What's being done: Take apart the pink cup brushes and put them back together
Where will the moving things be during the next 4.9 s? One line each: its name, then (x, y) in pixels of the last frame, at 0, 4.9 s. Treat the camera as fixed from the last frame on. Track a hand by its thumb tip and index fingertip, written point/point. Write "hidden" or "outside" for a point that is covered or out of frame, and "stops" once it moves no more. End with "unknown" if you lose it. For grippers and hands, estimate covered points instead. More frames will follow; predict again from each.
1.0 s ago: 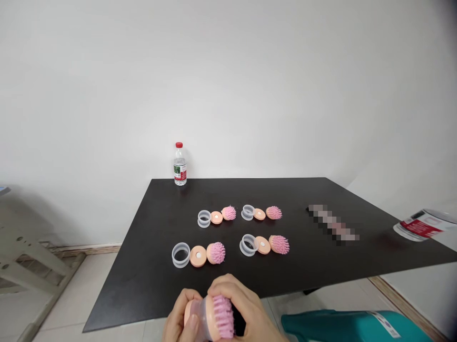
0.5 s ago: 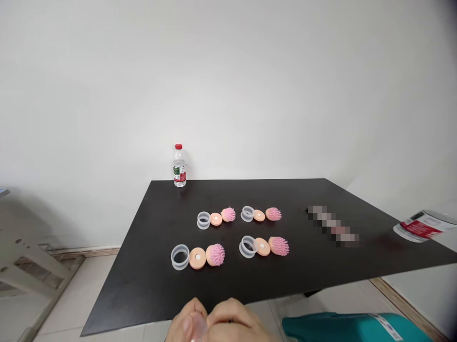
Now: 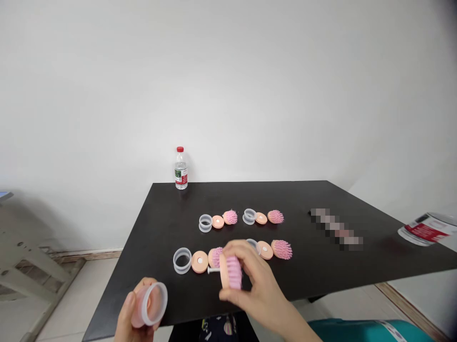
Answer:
pink bristle brush head: (230, 271) (175, 223)
peach round brush lid: (138, 308) (190, 341)
right hand: (222, 291)/(223, 263) outside/(177, 327)

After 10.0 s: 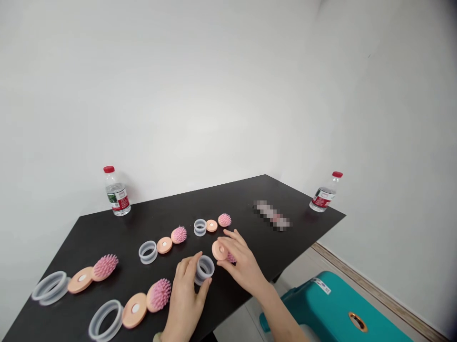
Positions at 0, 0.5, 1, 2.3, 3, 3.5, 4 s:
clear plastic brush cup: (204, 270) (207, 277) (211, 288) (216, 293) (210, 292) (215, 287) (216, 298)
peach round brush lid: (220, 250) (218, 272) (224, 287) (227, 291) (221, 291) (203, 282) (207, 296)
pink bristle brush head: (231, 256) (231, 256) (231, 256) (231, 256) (231, 256) (248, 257) (235, 300)
left hand: (203, 274)/(203, 255) (215, 283)/(214, 268) (221, 298)/(221, 275) (232, 312)/(220, 288) (223, 301)/(219, 275) (205, 278)/(210, 264) (214, 293)/(220, 288)
right hand: (218, 260)/(215, 244) (215, 288)/(210, 258) (221, 312)/(215, 273) (226, 299)/(221, 276) (235, 268)/(238, 241) (242, 262)/(241, 246) (229, 321)/(229, 283)

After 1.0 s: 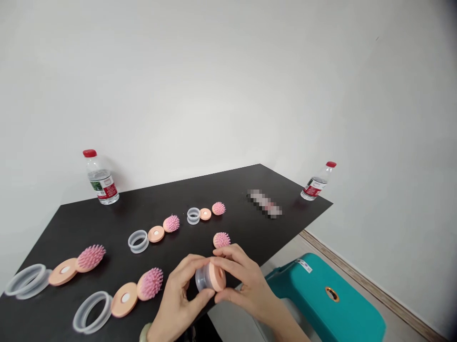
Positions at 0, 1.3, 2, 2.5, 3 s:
clear plastic brush cup: (204, 278) (209, 282) (202, 281) (208, 277) (209, 288)
peach round brush lid: (217, 276) (220, 279) (214, 280) (195, 272) (199, 287)
pink bristle brush head: (221, 240) (221, 240) (221, 240) (243, 246) (230, 292)
left hand: (214, 287)/(215, 264) (224, 300)/(213, 276) (216, 288)/(212, 264) (198, 269)/(203, 254) (207, 284)/(213, 277)
right hand: (214, 302)/(209, 263) (219, 289)/(214, 265) (228, 256)/(232, 229) (235, 250)/(235, 234) (223, 312)/(223, 273)

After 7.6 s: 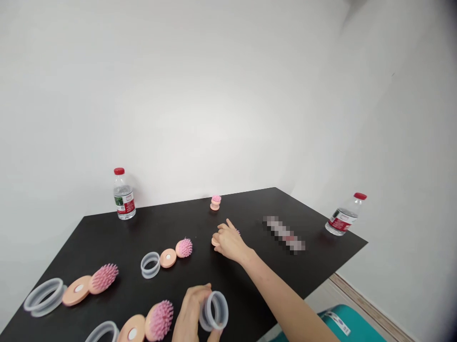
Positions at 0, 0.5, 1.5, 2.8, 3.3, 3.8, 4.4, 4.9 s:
clear plastic brush cup: (214, 312) (212, 316) (216, 327) (218, 331) (219, 333) (216, 341) (225, 338) (224, 335)
peach round brush lid: (215, 240) (227, 303) (229, 324) (235, 329) (235, 332) (230, 337) (239, 335) (237, 332)
left hand: (213, 316)/(214, 298) (228, 323)/(219, 300) (229, 341)/(225, 316) outside/(226, 316) outside/(227, 316) (223, 339)/outside outside/(236, 325) (229, 339)/(236, 325)
right hand: (214, 251)/(213, 244) (216, 335)/(210, 288) outside/(221, 300) outside/(226, 306) outside/(221, 312) outside (241, 334)/outside (231, 313)/outside

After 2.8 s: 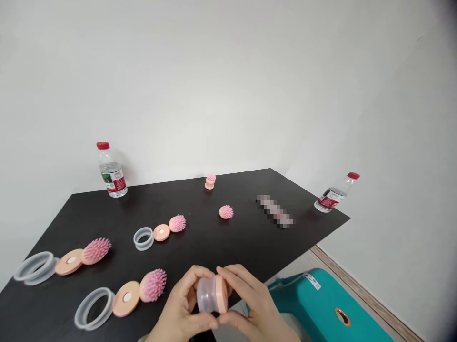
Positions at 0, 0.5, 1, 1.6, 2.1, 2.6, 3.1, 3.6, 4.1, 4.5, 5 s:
clear plastic brush cup: (206, 294) (207, 296) (204, 303) (213, 300) (212, 297) (208, 293) (205, 290) (217, 294) (213, 284) (205, 292) (207, 298)
peach round brush lid: (221, 294) (221, 296) (217, 301) (226, 298) (224, 295) (220, 288) (219, 286) (206, 283) (200, 282) (199, 294) (202, 297)
pink bristle brush head: (226, 212) (226, 212) (226, 212) (226, 212) (226, 212) (226, 212) (226, 212) (226, 214) (248, 290) (228, 302) (231, 311)
left hand: (218, 325)/(214, 282) (217, 319)/(216, 282) (210, 302)/(219, 305) (223, 316)/(223, 289) (216, 299)/(223, 289) (212, 293)/(215, 283) (214, 292)/(215, 275) (218, 306)/(210, 277) (206, 285)/(213, 274) (216, 308)/(214, 283) (212, 308)/(219, 293)
right hand: (219, 319)/(215, 273) (220, 308)/(209, 278) (218, 334)/(205, 309) (228, 296)/(224, 308) (219, 279)/(229, 306) (229, 276)/(218, 285) (223, 268)/(221, 239) (223, 220)/(220, 208) (242, 314)/(238, 270) (217, 325)/(216, 285) (220, 322)/(216, 310)

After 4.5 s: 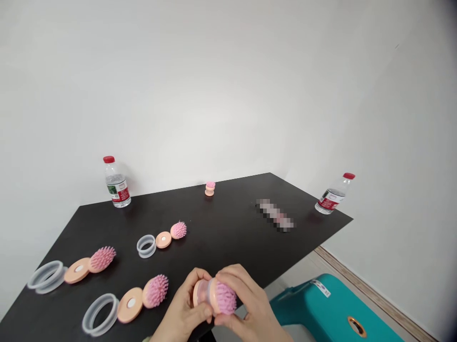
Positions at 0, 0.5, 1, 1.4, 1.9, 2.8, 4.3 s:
clear plastic brush cup: (204, 294) (206, 299) (206, 298) (203, 291) (211, 297) (215, 306) hidden
peach round brush lid: (196, 293) (198, 297) (198, 297) (195, 290) (202, 298) (205, 310) hidden
pink bristle brush head: (222, 297) (225, 306) (225, 302) (221, 291) (228, 290) (228, 292) (208, 184)
left hand: (213, 307)/(213, 286) (210, 307)/(218, 296) (212, 310)/(217, 298) (209, 291)/(216, 286) (220, 314)/(218, 285) (219, 312)/(225, 291) unknown
right hand: (214, 323)/(214, 286) (218, 320)/(214, 310) (205, 319)/(225, 301) (213, 317)/(216, 277) (219, 298)/(225, 285) (217, 293)/(225, 296) (190, 190)/(190, 185)

